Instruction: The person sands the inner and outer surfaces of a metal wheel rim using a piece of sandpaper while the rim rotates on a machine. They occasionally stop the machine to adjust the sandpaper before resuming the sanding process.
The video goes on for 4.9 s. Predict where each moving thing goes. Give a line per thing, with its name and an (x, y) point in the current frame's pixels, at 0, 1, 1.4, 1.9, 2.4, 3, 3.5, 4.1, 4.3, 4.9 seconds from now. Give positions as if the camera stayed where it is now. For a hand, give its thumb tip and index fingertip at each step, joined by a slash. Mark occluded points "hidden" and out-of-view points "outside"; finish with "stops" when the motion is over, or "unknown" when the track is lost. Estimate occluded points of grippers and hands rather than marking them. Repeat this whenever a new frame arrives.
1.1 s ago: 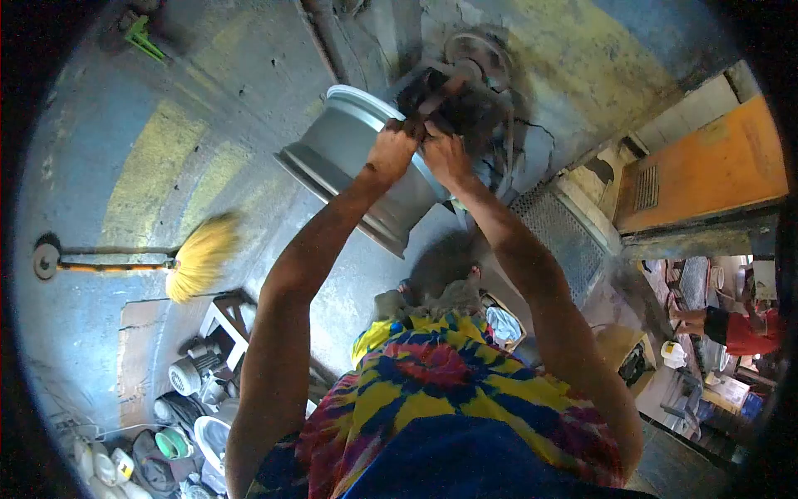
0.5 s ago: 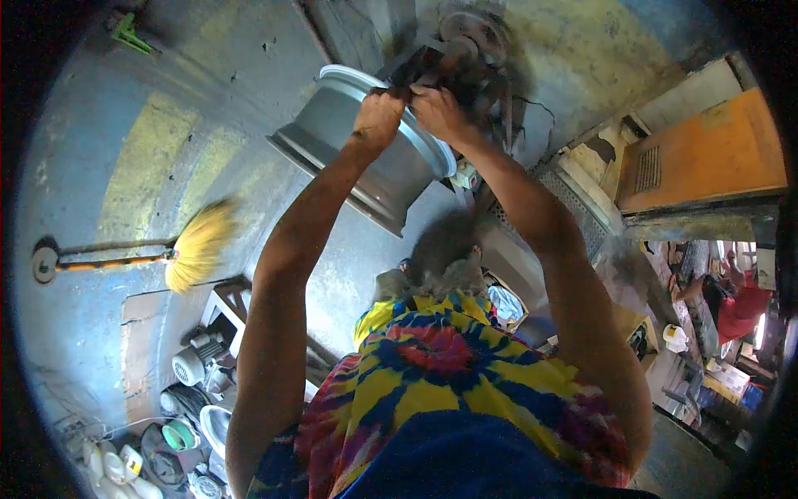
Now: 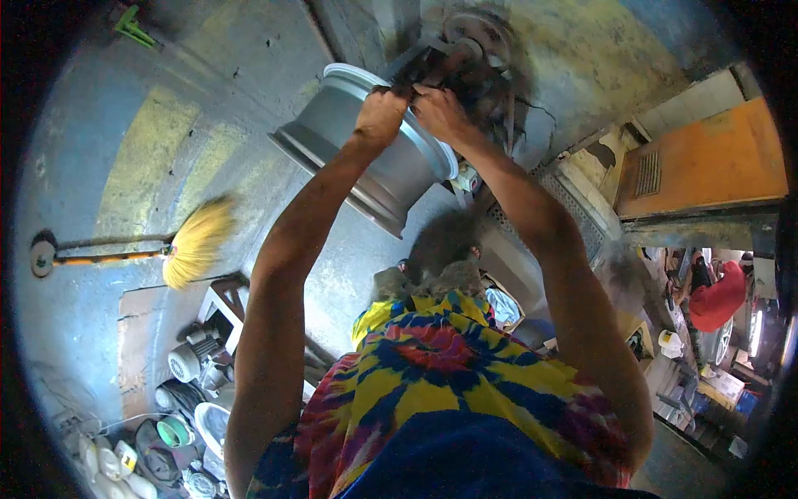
dark reddish-brown sandpaper piece: (404, 92) (425, 118) (421, 113) (412, 93) (418, 92) (499, 268) (514, 278) (508, 262) (500, 260) (530, 249)
left hand: (394, 106)/(404, 97) (408, 132)/(422, 118) (407, 126)/(418, 113) (395, 106)/(404, 98) (401, 94)/(405, 91) (490, 264)/(492, 259) (512, 272)/(512, 268) (506, 255)/(504, 253) (498, 253)/(496, 250) (525, 243)/(521, 238)
right hand: (418, 109)/(417, 104) (431, 134)/(429, 129) (428, 128)/(430, 125) (416, 102)/(415, 98) (414, 100)/(416, 94) (497, 276)/(500, 269) (562, 334)/(564, 336) (572, 361)/(575, 361) (553, 369)/(558, 369) (583, 394)/(590, 402)

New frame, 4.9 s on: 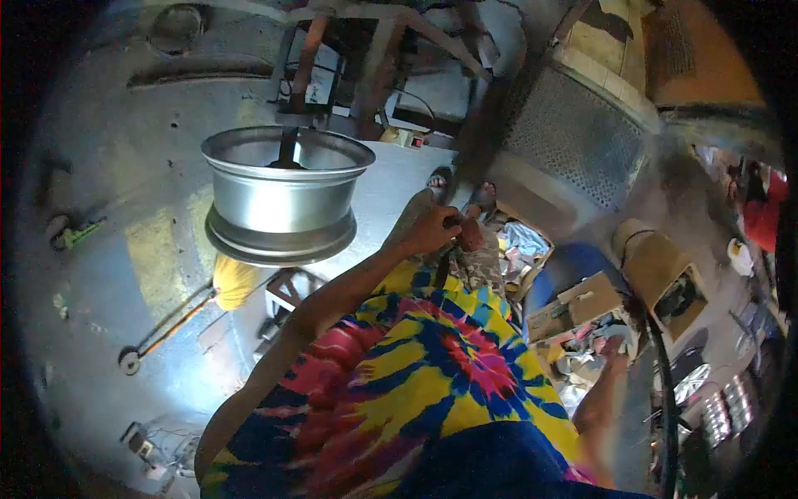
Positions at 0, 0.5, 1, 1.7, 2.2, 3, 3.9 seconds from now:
dark reddish-brown sandpaper piece: (470, 232) (479, 161) (420, 104) (341, 176) hidden hidden hidden
small folded sandpaper piece: (614, 337) (617, 254) (433, 83) (331, 153) (292, 159) (281, 157) (279, 160)
left hand: (459, 229)/(459, 219) (462, 168)/(462, 156) (430, 95)/(429, 93) (331, 163)/(349, 161) (377, 201)/(385, 200) (395, 205)/(402, 201) (406, 205)/(409, 202)
right hand: (614, 348)/(623, 355) (621, 251)/(620, 245) (459, 87)/(450, 79) (336, 155)/(331, 156) (292, 158)/(288, 160) (287, 154)/(281, 154) (285, 158)/(279, 161)

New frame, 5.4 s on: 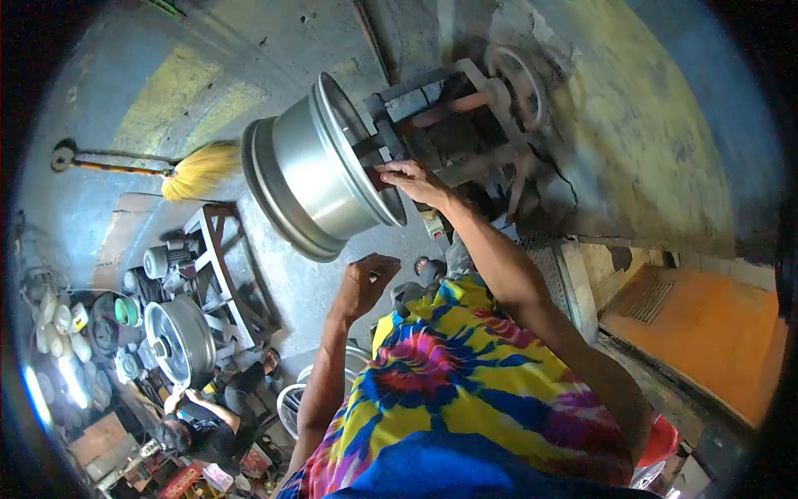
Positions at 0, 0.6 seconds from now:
small folded sandpaper piece: (375, 176) (374, 193)
left hand: (395, 271)/(398, 265) (441, 172)/(442, 162)
right hand: (385, 177)/(377, 171) (383, 202)/(370, 198)

